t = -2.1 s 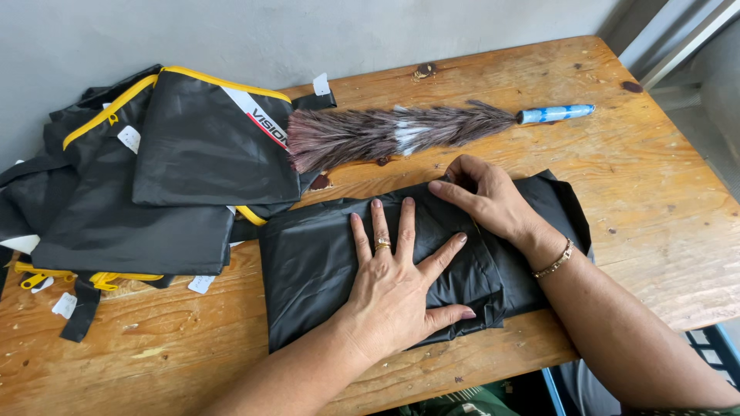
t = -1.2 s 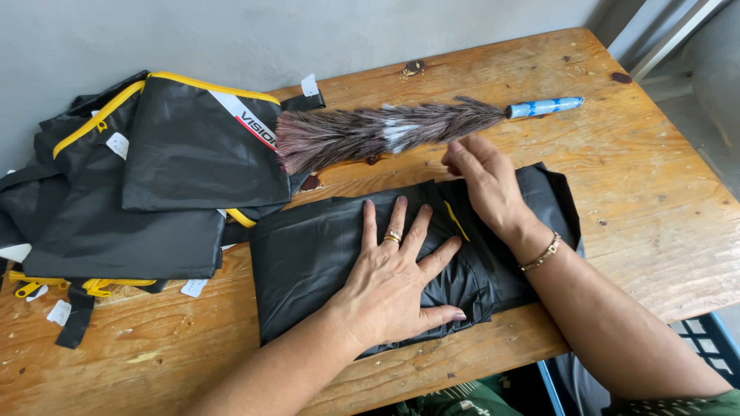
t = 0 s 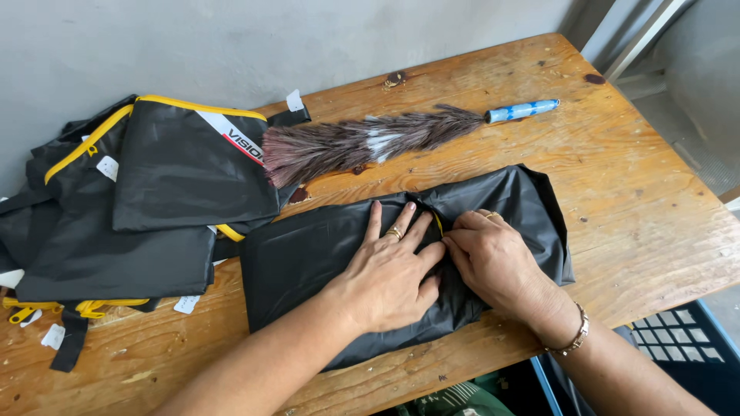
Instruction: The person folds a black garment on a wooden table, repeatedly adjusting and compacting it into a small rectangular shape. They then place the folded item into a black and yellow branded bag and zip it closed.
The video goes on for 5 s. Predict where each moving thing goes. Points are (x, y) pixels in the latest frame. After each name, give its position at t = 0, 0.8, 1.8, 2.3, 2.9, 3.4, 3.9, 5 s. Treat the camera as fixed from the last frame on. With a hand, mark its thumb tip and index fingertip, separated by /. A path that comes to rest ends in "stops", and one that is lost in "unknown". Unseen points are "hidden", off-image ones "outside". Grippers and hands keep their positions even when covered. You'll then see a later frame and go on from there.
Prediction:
black folded garment: (410, 260) (409, 261) (406, 259) (410, 250) (412, 249) (399, 256) (364, 267) (365, 271)
left hand: (435, 281)/(447, 245) (437, 290)/(443, 235) (435, 288)/(448, 235) (431, 288)/(445, 235) (432, 289)/(446, 231) (435, 287)/(457, 226) (437, 278)/(446, 233) (386, 189)/(388, 177)
right hand: (445, 242)/(452, 249) (434, 277)/(442, 235) (535, 223)/(565, 247) (537, 226)/(540, 193) (484, 255)/(503, 212) (479, 254)/(511, 198) (493, 294)/(447, 230) (387, 328)/(405, 261)

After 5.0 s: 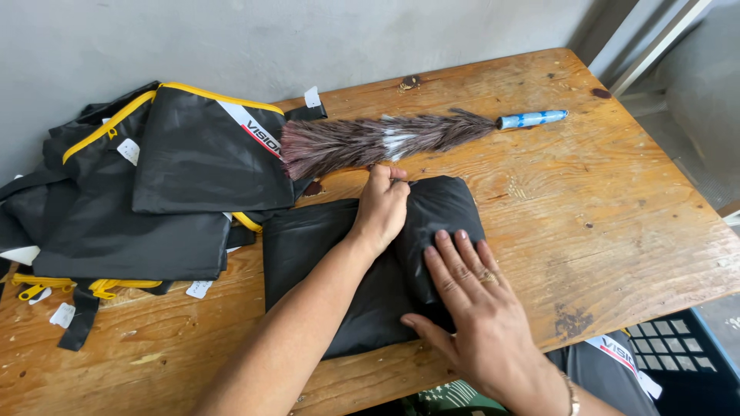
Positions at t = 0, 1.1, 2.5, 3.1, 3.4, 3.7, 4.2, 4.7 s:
black folded garment: (379, 263) (374, 269) (374, 270) (372, 269) (371, 266) (368, 266) (393, 256) (439, 266)
left hand: (400, 186)/(402, 175) (394, 201)/(395, 187) (389, 185)/(386, 189) (438, 242)/(392, 200) (411, 244)/(387, 204) (406, 242)/(387, 202) (400, 236)/(379, 196) (428, 233)/(410, 198)
right hand: (404, 318)/(426, 252) (413, 312)/(412, 269) (410, 350)/(394, 282) (410, 348)/(403, 295) (480, 276)/(482, 257) (452, 285)/(448, 261) (441, 286)/(471, 217) (503, 247)/(506, 183)

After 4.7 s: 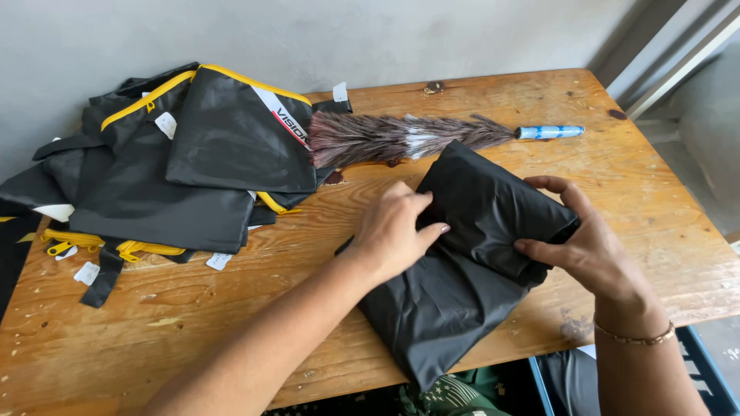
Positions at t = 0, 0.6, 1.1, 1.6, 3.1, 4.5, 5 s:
black folded garment: (453, 260) (437, 263) (417, 281) (412, 280) (418, 276) (422, 286) (418, 285)
left hand: (445, 228)/(430, 193) (428, 224)/(416, 193) (395, 237)/(349, 209) (370, 211)/(352, 227) (412, 223)/(421, 179) (435, 247)/(432, 201) (443, 265)/(432, 201)
right hand: (518, 245)/(526, 185) (502, 238)/(514, 167) (402, 262)/(410, 196) (403, 268)/(405, 203) (407, 264)/(411, 207) (437, 285)/(455, 227) (429, 299)/(430, 233)

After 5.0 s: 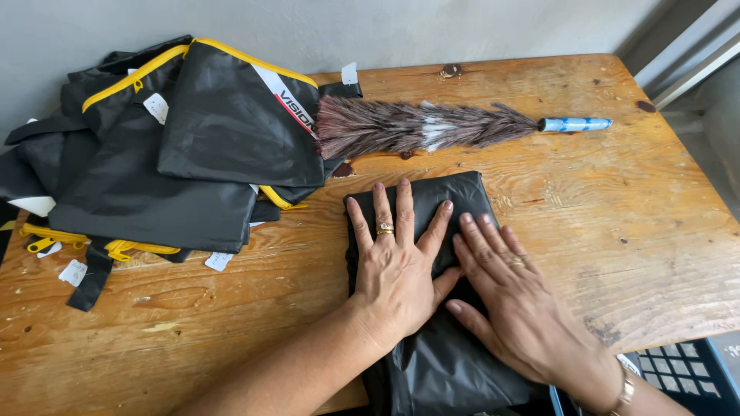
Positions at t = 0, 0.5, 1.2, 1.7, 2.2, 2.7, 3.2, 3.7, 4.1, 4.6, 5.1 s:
black folded garment: (435, 294) (434, 292) (440, 294) (440, 296) (441, 297) (439, 293) (429, 258) (415, 247) (412, 249) (420, 256) (421, 257)
left hand: (460, 271)/(451, 202) (458, 271)/(449, 206) (451, 260)/(444, 196) (458, 267)/(431, 205) (462, 274)/(426, 213) (462, 279)/(435, 213) (444, 242)/(436, 190) (483, 317)/(439, 242) (457, 286)/(433, 237) (441, 300)/(423, 300) (411, 327)/(389, 305)
right hand: (447, 311)/(451, 240) (443, 308)/(451, 240) (418, 260)/(433, 188) (438, 239)/(444, 182) (453, 249)/(419, 168) (452, 247)/(433, 196) (438, 217)/(439, 148) (432, 211)/(434, 145) (456, 206)/(455, 185) (468, 291)/(464, 247) (482, 281)/(462, 229)

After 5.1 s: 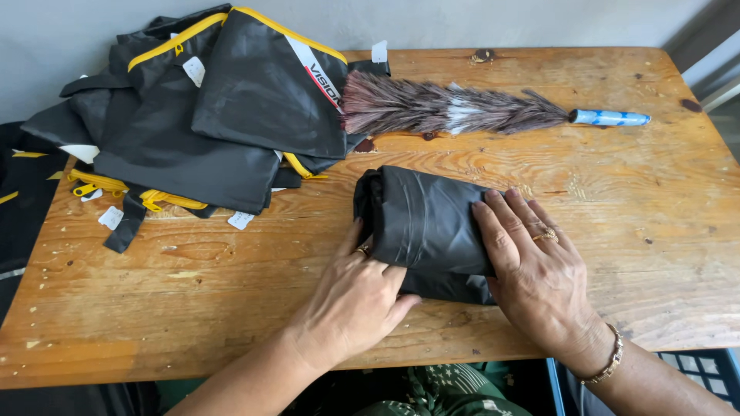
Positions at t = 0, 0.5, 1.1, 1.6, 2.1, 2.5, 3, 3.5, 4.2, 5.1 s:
black folded garment: (435, 233) (435, 237) (442, 241) (433, 239) (422, 236) (425, 232) (463, 203) (462, 186) (464, 204) (476, 211)
left hand: (418, 301)/(398, 278) (404, 292)/(404, 245) (472, 202)/(440, 162) (499, 256)/(459, 177) (447, 308)/(433, 176) (447, 315)/(433, 183) (470, 302)/(376, 165) (455, 239)/(437, 157) (462, 273)/(445, 173) (476, 290)/(464, 168)
right hand: (494, 264)/(478, 207) (488, 282)/(467, 226) (466, 320)/(464, 240) (468, 290)/(453, 249) (471, 299)/(548, 194) (473, 260)/(482, 206) (488, 255)/(485, 169) (573, 166)/(513, 81) (531, 210)/(482, 203) (535, 225)/(510, 206)

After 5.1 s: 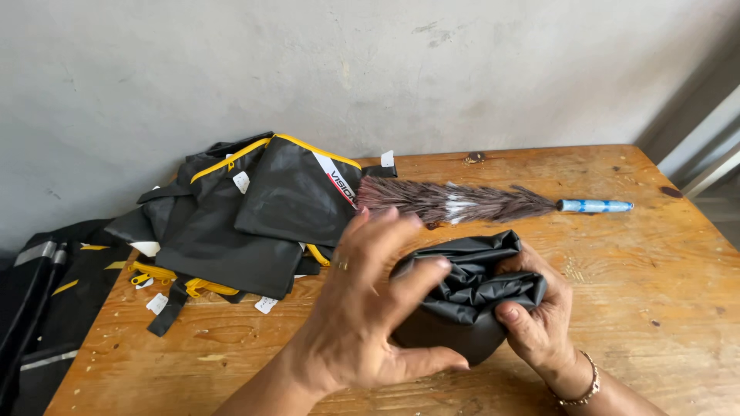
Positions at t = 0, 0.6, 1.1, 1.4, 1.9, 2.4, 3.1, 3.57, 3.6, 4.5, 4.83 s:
black folded garment: (465, 296) (475, 305) (475, 301) (475, 299) (448, 288) (438, 267) (443, 239) (437, 260) (438, 261) (439, 277) (443, 281)
left hand: (464, 366)/(439, 264) (506, 354)/(432, 319) (490, 330)/(431, 253) (483, 300)/(436, 280) (461, 250)/(411, 221) (447, 252)/(389, 213) (451, 278)/(418, 224) (449, 262)/(392, 233) (443, 261)/(384, 233) (463, 324)/(471, 305) (460, 360)/(459, 273)
right hand: (509, 307)/(497, 291) (503, 302)/(502, 289) (512, 272)/(513, 286) (524, 263)/(504, 268) (502, 206)/(503, 211) (504, 279)/(475, 177) (455, 234)/(466, 217) (451, 266)/(442, 241) (450, 264)/(441, 245) (458, 281)/(458, 281) (464, 292)/(467, 283)

